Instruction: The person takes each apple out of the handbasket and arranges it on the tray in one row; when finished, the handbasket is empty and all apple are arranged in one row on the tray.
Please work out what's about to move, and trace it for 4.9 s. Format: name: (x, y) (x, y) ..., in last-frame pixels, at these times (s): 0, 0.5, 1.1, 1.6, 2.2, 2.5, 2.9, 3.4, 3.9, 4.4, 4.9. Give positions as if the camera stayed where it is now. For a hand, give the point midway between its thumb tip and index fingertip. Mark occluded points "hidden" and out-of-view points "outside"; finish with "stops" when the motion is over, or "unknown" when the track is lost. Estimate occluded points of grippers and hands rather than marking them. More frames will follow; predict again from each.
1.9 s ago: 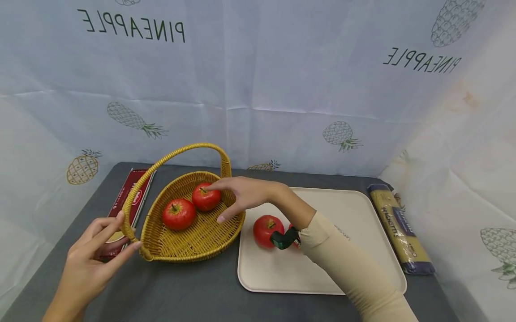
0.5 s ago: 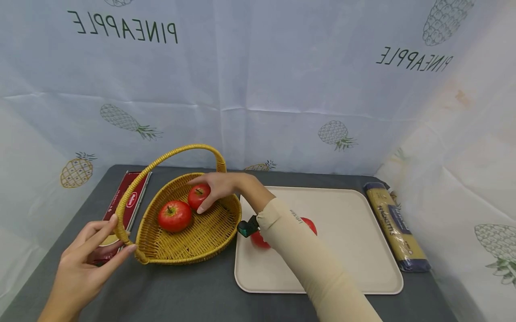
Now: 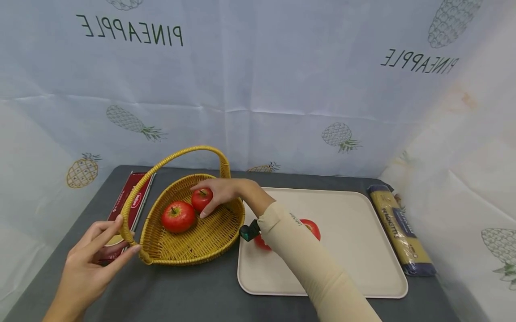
red apple: (204, 199) (204, 203) (210, 219) (214, 224) (215, 226) (215, 227) (215, 230) (216, 226) (221, 216) (238, 212) (263, 210)
right hand: (193, 203) (195, 209) (196, 220) (201, 226) (203, 229) (204, 231) (205, 233) (206, 229) (213, 220) (232, 216) (256, 214)

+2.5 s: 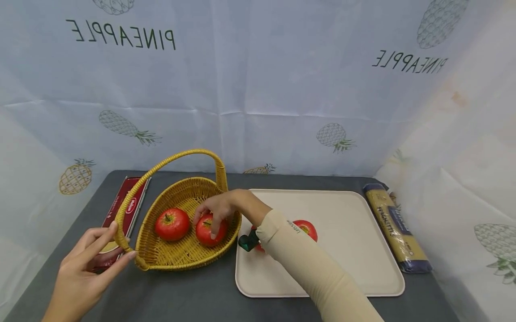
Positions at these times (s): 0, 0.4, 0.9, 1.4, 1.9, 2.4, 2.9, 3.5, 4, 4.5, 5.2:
red apple: (211, 230) (212, 233) (212, 229) (217, 219) (234, 215) (259, 212) (284, 207) (312, 206) (327, 216) (337, 225) (337, 238)
right hand: (200, 234) (202, 236) (202, 233) (209, 223) (228, 219) (253, 216) (279, 212) (308, 211) (325, 220) (335, 229) (336, 240)

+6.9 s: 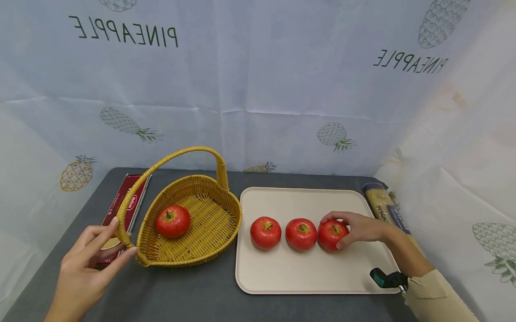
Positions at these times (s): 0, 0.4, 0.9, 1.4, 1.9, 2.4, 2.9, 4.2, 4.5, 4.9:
right hand: (331, 239) (331, 238) (332, 233) (327, 220) (313, 208) (291, 205) (266, 210) (213, 214) (202, 218) (190, 222)

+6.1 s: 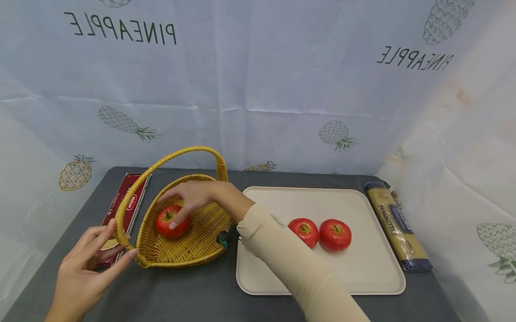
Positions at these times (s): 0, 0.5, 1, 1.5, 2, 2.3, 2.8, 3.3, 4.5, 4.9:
red apple: (173, 221) (173, 222) (173, 222) (174, 225) (181, 231) (182, 232) (183, 235) (184, 236) (182, 227) (201, 220)
right hand: (159, 216) (150, 223) (152, 232) (156, 235) (165, 239) (168, 240) (168, 243) (169, 246) (172, 236) (191, 229)

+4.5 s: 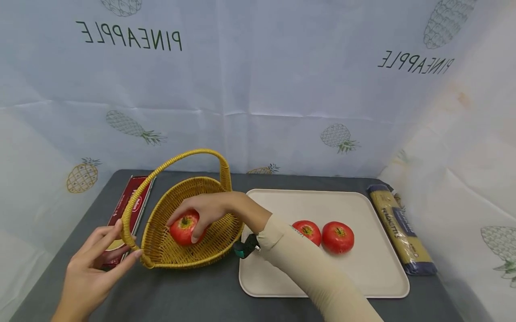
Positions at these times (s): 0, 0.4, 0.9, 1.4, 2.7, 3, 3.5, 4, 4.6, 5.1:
red apple: (186, 228) (205, 221) (240, 214) (274, 207) (337, 208) (359, 211) (376, 224) (374, 232) (372, 236) (371, 237)
right hand: (176, 236) (195, 230) (232, 221) (267, 214) (333, 213) (356, 216) (374, 226) (372, 233) (369, 237) (368, 237)

